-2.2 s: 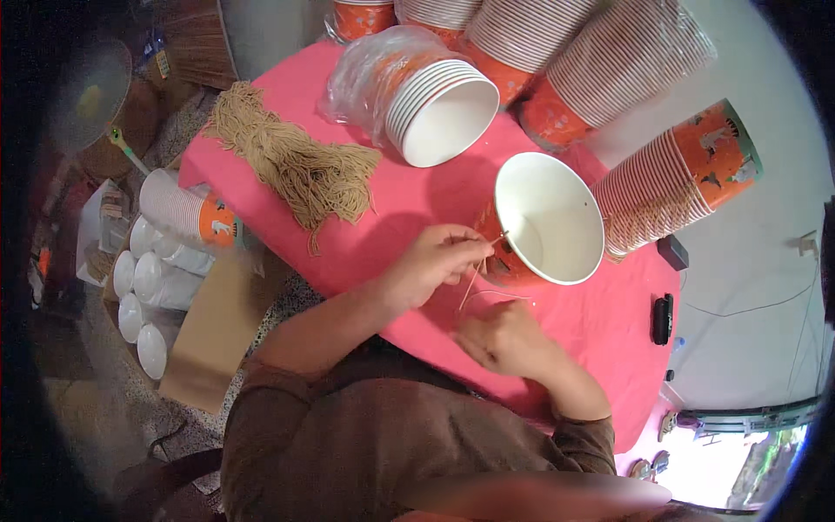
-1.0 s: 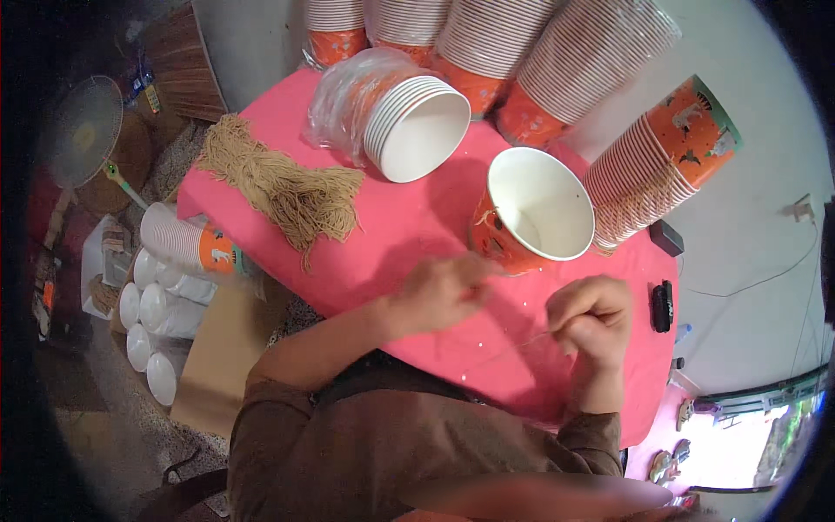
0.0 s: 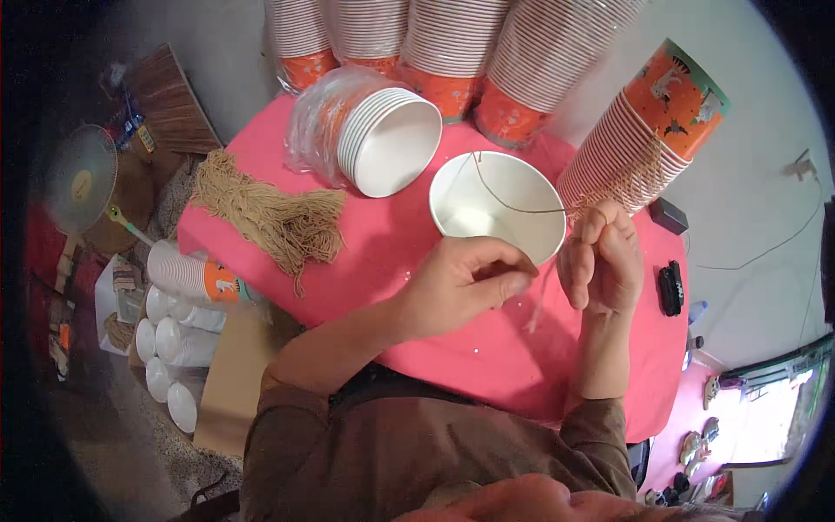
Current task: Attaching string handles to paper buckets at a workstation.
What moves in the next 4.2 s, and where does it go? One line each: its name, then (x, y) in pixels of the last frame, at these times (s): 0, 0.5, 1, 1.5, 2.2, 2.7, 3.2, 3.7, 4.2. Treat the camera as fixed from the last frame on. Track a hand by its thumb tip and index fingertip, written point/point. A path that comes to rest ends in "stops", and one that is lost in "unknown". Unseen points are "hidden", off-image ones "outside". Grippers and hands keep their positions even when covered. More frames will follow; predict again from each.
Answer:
orange paper bucket: (497, 215) (497, 215) (497, 215) (500, 207) (514, 211) (519, 213) (512, 214) (511, 206) (497, 211)
tan string handle: (538, 211) (546, 205) (544, 201) (470, 200) (503, 205) (495, 193) (504, 207) (506, 198) (499, 231)
left hand: (523, 286)/(536, 267) (521, 256)/(532, 265) (509, 278)/(511, 288) (499, 253)/(494, 247) (464, 281)/(477, 262) (456, 289)/(473, 273) (463, 247)/(470, 232) (468, 245)/(465, 238) (463, 211)/(467, 199)
right hand: (612, 228)/(589, 233) (600, 200)/(579, 204) (600, 189)/(583, 191) (516, 262)/(503, 225) (528, 266)/(527, 262) (510, 278)/(514, 270) (501, 276)/(494, 262) (493, 253)/(492, 239) (517, 233)/(496, 212)

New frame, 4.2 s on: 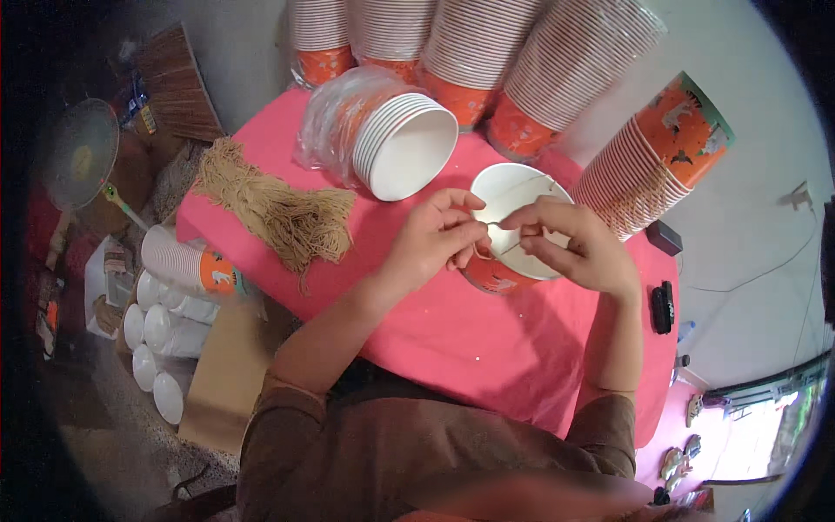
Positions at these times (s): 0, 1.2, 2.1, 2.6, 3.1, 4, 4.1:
tan string handle: (511, 244) (495, 246) (491, 237) (491, 247) (502, 238) (509, 244) (509, 242)
left hand: (478, 222)/(482, 211) (480, 246)/(486, 242) (481, 244)/(480, 236) (477, 240)/(478, 244) (484, 246)/(487, 245) (480, 254)/(484, 248) (479, 257)/(483, 251)
right hand: (529, 248)/(512, 227) (505, 247)/(509, 238) (494, 243)/(503, 250) (499, 257)/(497, 244) (517, 233)/(518, 230) (528, 244)/(531, 237) (528, 239)/(531, 233)

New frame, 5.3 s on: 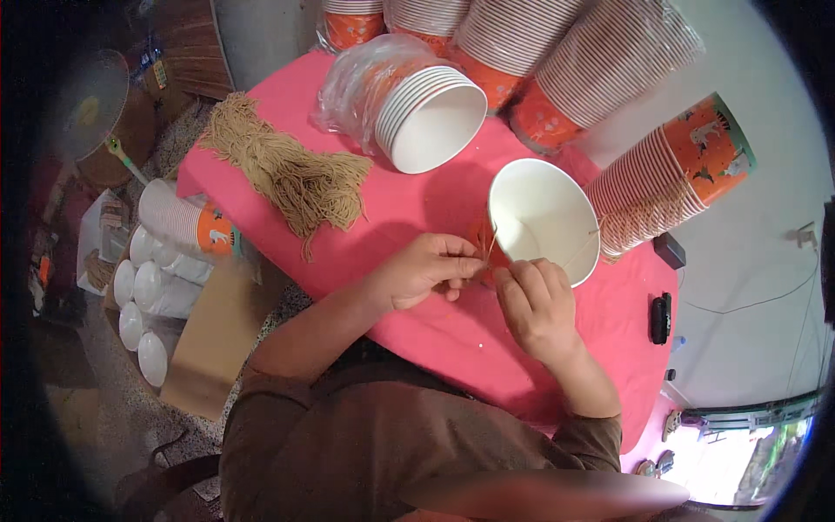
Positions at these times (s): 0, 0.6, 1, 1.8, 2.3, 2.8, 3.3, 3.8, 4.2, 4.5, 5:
orange paper bucket: (539, 226) (527, 218) (541, 216) (561, 218) (563, 215) (597, 230) (745, 146) (730, 153) (715, 145) stops
tan string handle: (492, 254) (496, 275) (515, 275) (566, 255) (550, 270) (629, 258) (681, 222) (714, 196) (733, 180) stops
left hand: (477, 261)/(482, 262) (468, 212)/(466, 220) (498, 232)/(499, 239) (503, 224)/(502, 231) (502, 224)/(514, 217) (497, 190)/(511, 162) (466, 211)/(472, 204) (466, 213)/(470, 209) stops
right hand: (505, 301)/(503, 274) (517, 307)/(511, 295) (515, 301)/(518, 278) (496, 292)/(497, 274) (558, 296)/(568, 280) (601, 307)/(628, 266) unknown

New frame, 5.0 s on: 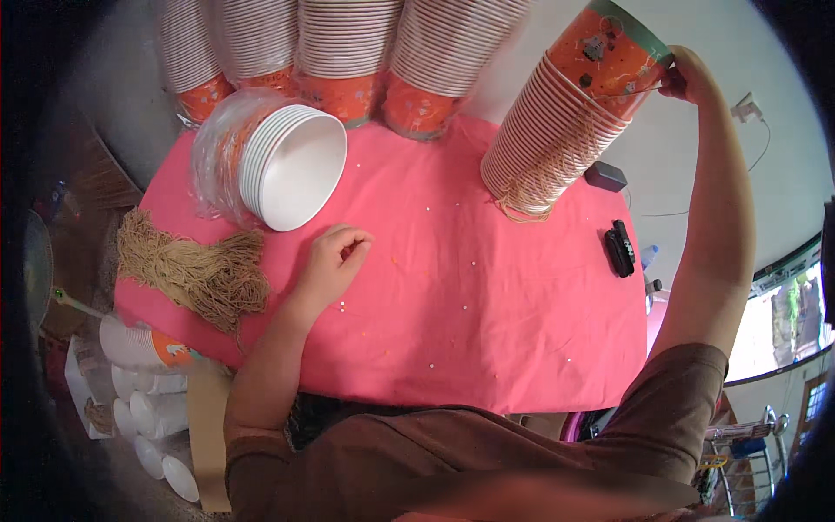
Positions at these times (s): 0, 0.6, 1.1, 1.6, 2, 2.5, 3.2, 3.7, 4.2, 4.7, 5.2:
orange paper bucket: (301, 172) (301, 172) (301, 172) (301, 172) (299, 168) (313, 156) (324, 159) (328, 163) (385, 240) (383, 231) (382, 231)
tan string handle: (637, 90) (637, 93) (587, 120) (587, 120) (587, 120) (587, 120) (587, 120) (587, 120) hidden hidden hidden
short bucket stack in plastic sleeve: (260, 158) (260, 158) (260, 158) (260, 158) (253, 155) (260, 148) (261, 160) (260, 136) (268, 148) stops
left hand: (366, 245)/(369, 239) (366, 244)/(368, 239) (365, 246)/(367, 241) (358, 242)/(361, 235) (262, 196)/(249, 166) (271, 191)/(261, 163) (289, 194)/(281, 162) (265, 191)/(261, 162) (324, 291)/(321, 287) (229, 310)/(225, 308) (276, 297)/(272, 294)
right hand: (660, 46)/(657, 59) (661, 48)/(656, 61) (645, 101)/(637, 105) (506, 214)/(510, 206) (287, 224)/(287, 194) (299, 219)/(299, 210) (317, 227)/(320, 219) (351, 241)/(357, 231) (419, 303)/(406, 285) (412, 289)/(401, 269) (410, 285)/(396, 262)

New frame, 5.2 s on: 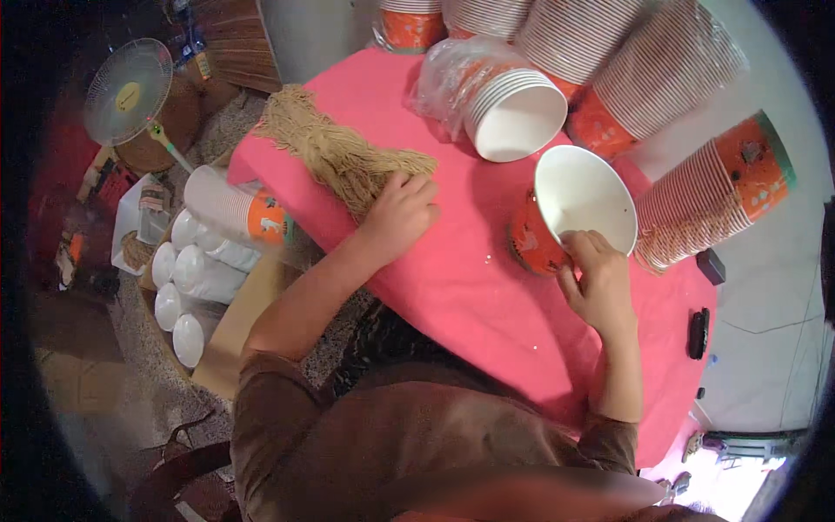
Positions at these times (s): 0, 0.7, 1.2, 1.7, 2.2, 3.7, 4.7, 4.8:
orange paper bucket: (574, 211) (578, 218) (581, 216) (581, 217) (581, 217) (583, 215) (604, 220) (616, 222)
tan string handle: (402, 189) (441, 232) (447, 229) (526, 225) (529, 225) (557, 222) (572, 221) (586, 228)
left hand: (428, 222)/(425, 218) (533, 233)/(532, 235) (539, 229)/(535, 227) (533, 229)/(529, 225) (534, 229)/(533, 221) (547, 201)/(551, 195) (560, 228)/(563, 237) (577, 230)/(581, 238)
right hand: (566, 267)/(567, 242) (576, 240)/(575, 231) (566, 233)/(560, 219) (557, 224)/(555, 218) (558, 230)/(556, 224) (582, 232)/(582, 224) (584, 233)/(592, 224) (597, 235)/(606, 228)

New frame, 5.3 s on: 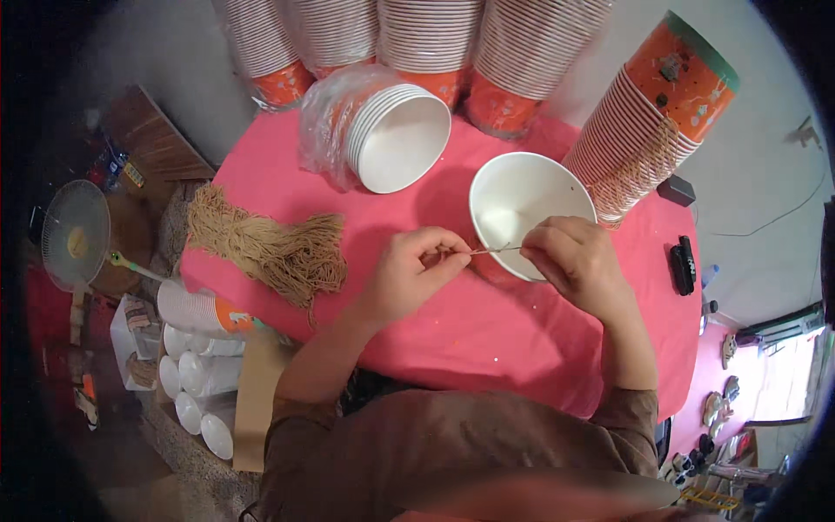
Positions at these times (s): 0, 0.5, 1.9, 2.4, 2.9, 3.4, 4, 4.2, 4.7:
tan string handle: (497, 249) (476, 265) (485, 263) (487, 237) (493, 235) (505, 233) (475, 286) (480, 294) (485, 287)
left hand: (459, 258)/(460, 253) (470, 249)/(480, 244) (455, 236)/(466, 243) (462, 238)/(470, 237) (472, 238)/(471, 231) (469, 246)/(468, 242) (470, 294)/(485, 292) (470, 299)/(482, 298) (481, 296)/(486, 304)
right hand: (529, 256)/(538, 248) (491, 252)/(503, 240) (485, 258)/(487, 241) (499, 232)/(499, 226) (512, 233)/(513, 226) (526, 233)/(527, 224) (487, 324)/(484, 309) (497, 310)/(498, 298) (494, 328)/(500, 324)

